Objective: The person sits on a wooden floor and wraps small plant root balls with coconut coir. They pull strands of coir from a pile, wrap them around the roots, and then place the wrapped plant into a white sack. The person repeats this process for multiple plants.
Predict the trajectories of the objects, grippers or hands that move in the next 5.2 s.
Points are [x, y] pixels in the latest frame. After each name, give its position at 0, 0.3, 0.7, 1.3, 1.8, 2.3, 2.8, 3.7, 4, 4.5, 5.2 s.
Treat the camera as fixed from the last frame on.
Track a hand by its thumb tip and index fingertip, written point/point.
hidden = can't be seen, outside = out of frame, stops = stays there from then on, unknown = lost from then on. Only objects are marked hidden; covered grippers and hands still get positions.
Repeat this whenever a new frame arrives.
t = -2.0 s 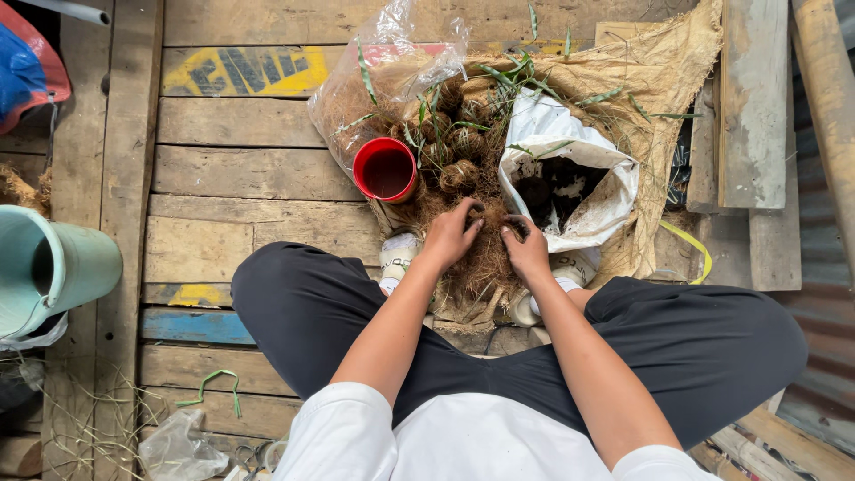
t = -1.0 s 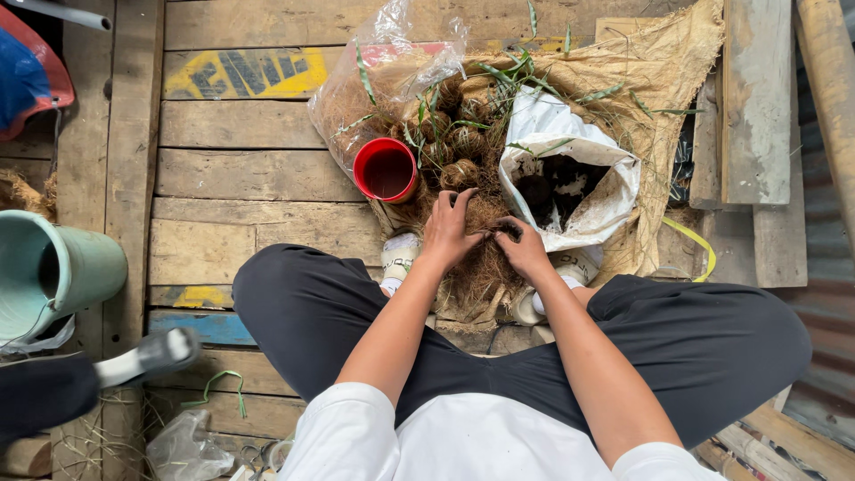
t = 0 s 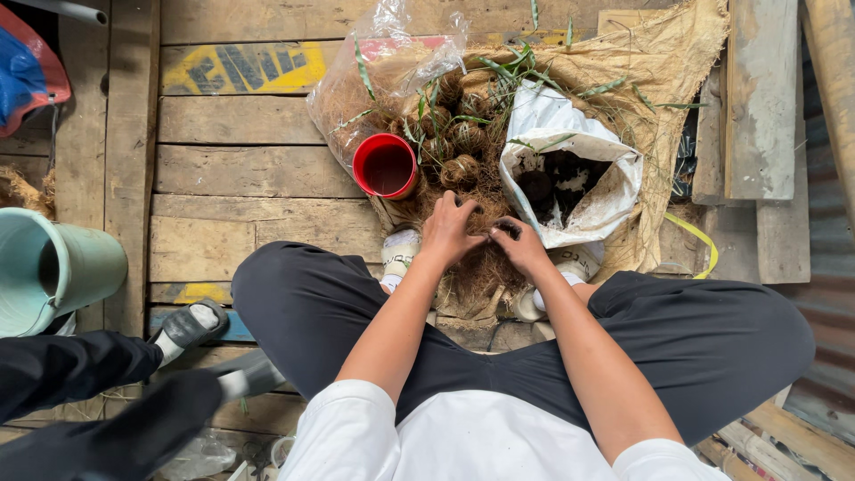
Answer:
wad of brown coconut coir: [486, 216] [486, 213] [490, 221] [489, 218] [480, 210] [481, 208] [483, 210] [478, 198] [483, 202] [488, 218] [489, 204]
left hand: [485, 241]/[477, 208] [491, 229]/[471, 193] [473, 210]/[460, 193] [475, 231]/[474, 207] [456, 215]/[454, 190] [471, 223]/[459, 193] [468, 221]/[461, 190] [473, 216]/[447, 186] [481, 218]/[448, 186] [479, 237]/[474, 208] [480, 212]/[457, 180]
right hand: [491, 231]/[497, 224] [506, 229]/[507, 223] [514, 227]/[518, 222] [501, 222]/[507, 212] [492, 228]/[512, 216] [492, 228]/[522, 211] [507, 227]/[516, 208] [492, 226]/[501, 213] [502, 228]/[516, 208] [498, 228]/[504, 207] [505, 216]/[515, 199]

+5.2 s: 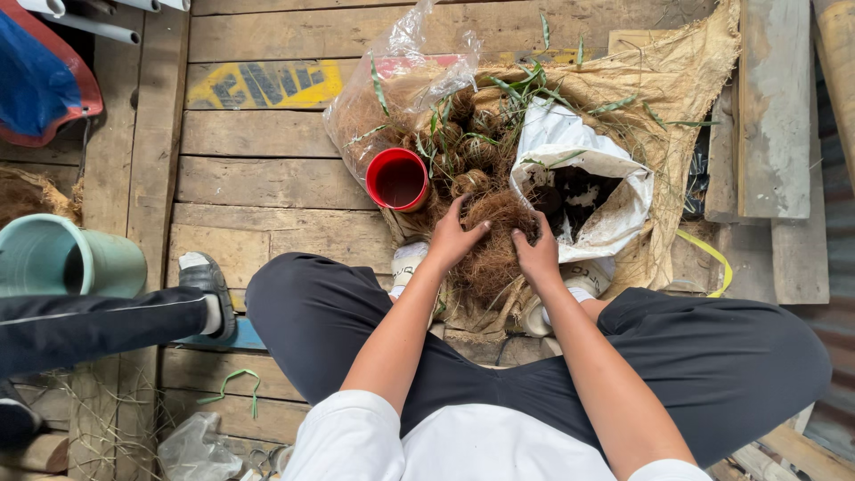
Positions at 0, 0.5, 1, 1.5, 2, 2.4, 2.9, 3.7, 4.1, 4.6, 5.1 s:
wad of brown coconut coir: [498, 218] [497, 220] [497, 222] [502, 227] [501, 223] [500, 226] [496, 228] [476, 210] [481, 211] [499, 218] [492, 218]
left hand: [490, 226]/[467, 194] [488, 228]/[478, 206] [486, 230]/[482, 205] [504, 245]/[495, 220] [491, 230]/[488, 213] [497, 242]/[493, 214] [484, 232]/[490, 213] [464, 213]/[448, 194] [464, 215]/[454, 194] [480, 228]/[481, 195] [476, 233]/[475, 204]
right hand: [515, 230]/[525, 213] [508, 236]/[510, 221] [501, 239]/[506, 227] [506, 236]/[517, 204] [502, 234]/[515, 222] [507, 238]/[514, 214] [503, 246]/[507, 222] [486, 255]/[493, 230] [508, 240]/[504, 223] [505, 250]/[525, 193] [511, 232]/[509, 210]

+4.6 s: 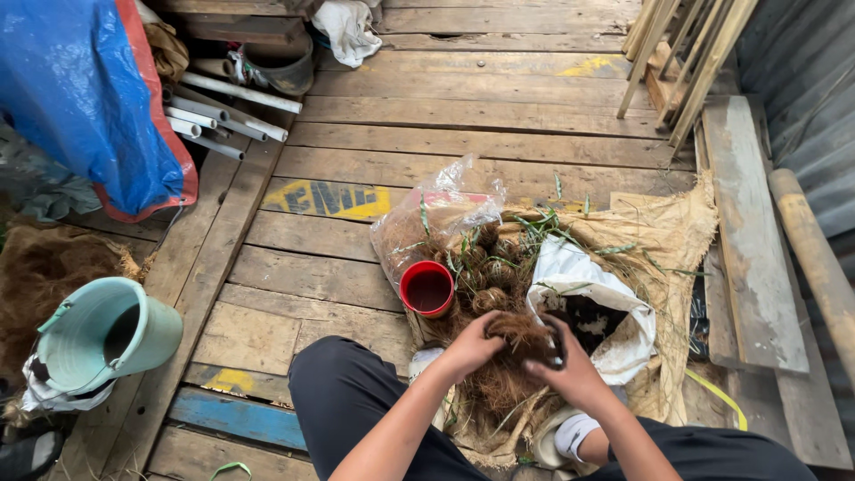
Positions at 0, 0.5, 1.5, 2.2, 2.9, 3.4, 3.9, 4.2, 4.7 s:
wad of brown coconut coir: [521, 337] [514, 338] [523, 342] [517, 338] [520, 334] [526, 333] [518, 338] [503, 337] [497, 345]
left hand: [503, 343]/[505, 314] [499, 347]/[499, 321] [509, 344]/[507, 328] [509, 344]/[504, 322] [495, 321]/[497, 315] [496, 330]/[486, 310] [503, 347]/[502, 325] [483, 337]/[488, 319] [479, 340]/[472, 324]
right hand: [526, 366]/[545, 317] [531, 352]/[530, 332] [530, 349]/[530, 333] [514, 351]/[528, 327] [527, 340]/[533, 328] [548, 347]/[554, 326] [524, 350]/[532, 327] [523, 348]/[532, 326] [534, 350]/[538, 341]

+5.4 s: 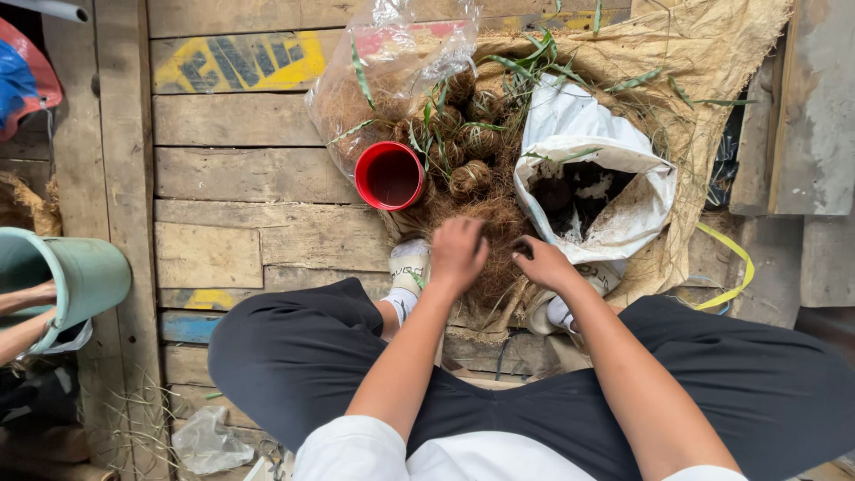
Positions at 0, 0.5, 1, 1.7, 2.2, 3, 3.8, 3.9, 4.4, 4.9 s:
wad of brown coconut coir: [492, 227] [498, 226] [498, 226] [492, 229] [479, 213] [477, 217] [488, 225] [486, 226] [490, 221] [493, 221]
left hand: [484, 241]/[482, 219] [494, 231]/[493, 212] [486, 242]/[466, 206] [474, 233]/[466, 222] [458, 208]/[440, 194] [447, 237]/[438, 211] [475, 242]/[470, 219] [476, 240]/[468, 216] [471, 239]/[459, 210] [471, 237]/[467, 207]
right hand: [515, 257]/[519, 248] [549, 219]/[574, 201] [533, 218]/[565, 190] [562, 221]/[580, 210] [496, 233]/[510, 211] [497, 238]/[518, 213] [497, 239]/[505, 218] [482, 253]/[499, 221] [506, 236]/[511, 210] [510, 237]/[511, 211]

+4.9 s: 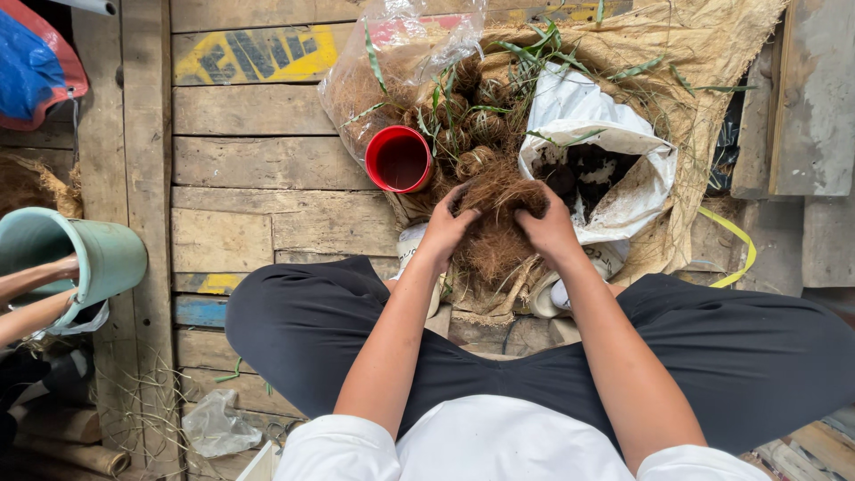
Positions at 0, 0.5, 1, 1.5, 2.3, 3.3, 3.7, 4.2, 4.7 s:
wad of brown coconut coir: [500, 196] [504, 207] [480, 186] [481, 187] [490, 213] [498, 200] [500, 201] [497, 200] [506, 208]
left hand: [479, 211]/[475, 184] [494, 220]/[461, 181] [463, 207]/[448, 182] [475, 205]/[460, 185] [469, 215]/[455, 187] [473, 203]/[462, 182] [474, 198]/[459, 191] [465, 199]/[457, 180] [489, 238]/[461, 168]
right hand: [516, 211]/[517, 187] [530, 221]/[540, 188] [510, 202]/[514, 192] [501, 215]/[519, 188] [522, 199]/[529, 191] [530, 211]/[527, 190] [529, 206]/[528, 184] [522, 208]/[546, 195] [533, 221]/[545, 190]

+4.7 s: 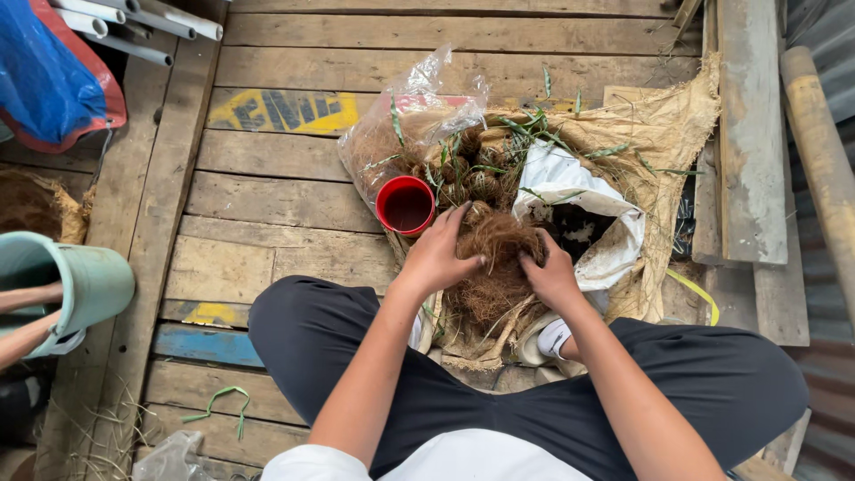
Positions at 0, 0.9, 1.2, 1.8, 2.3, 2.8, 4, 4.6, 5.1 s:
wad of brown coconut coir: [498, 240] [456, 196] [451, 194] [455, 196] [459, 194] [458, 193] [460, 193] [465, 187] [460, 185]
loose heap of brown coconut coir: [488, 293] [488, 293] [488, 293] [470, 285] [472, 271] [475, 267] [492, 268] [487, 265] [477, 265]
left hand: [482, 263]/[462, 201] [440, 201]/[426, 184] [438, 200]/[430, 184] [434, 201]/[423, 187] [433, 199]/[420, 185] [431, 198]/[409, 188] [437, 196]/[429, 185] [444, 192]/[430, 181] [434, 192]/[421, 178]
right hand: [521, 256]/[532, 230] [495, 257]/[498, 250] [467, 267]/[465, 238] [488, 270]/[488, 253] [489, 255]/[501, 234] [504, 242]/[519, 228] [489, 296]/[460, 272] [475, 273]/[482, 263] [492, 259]/[503, 237]

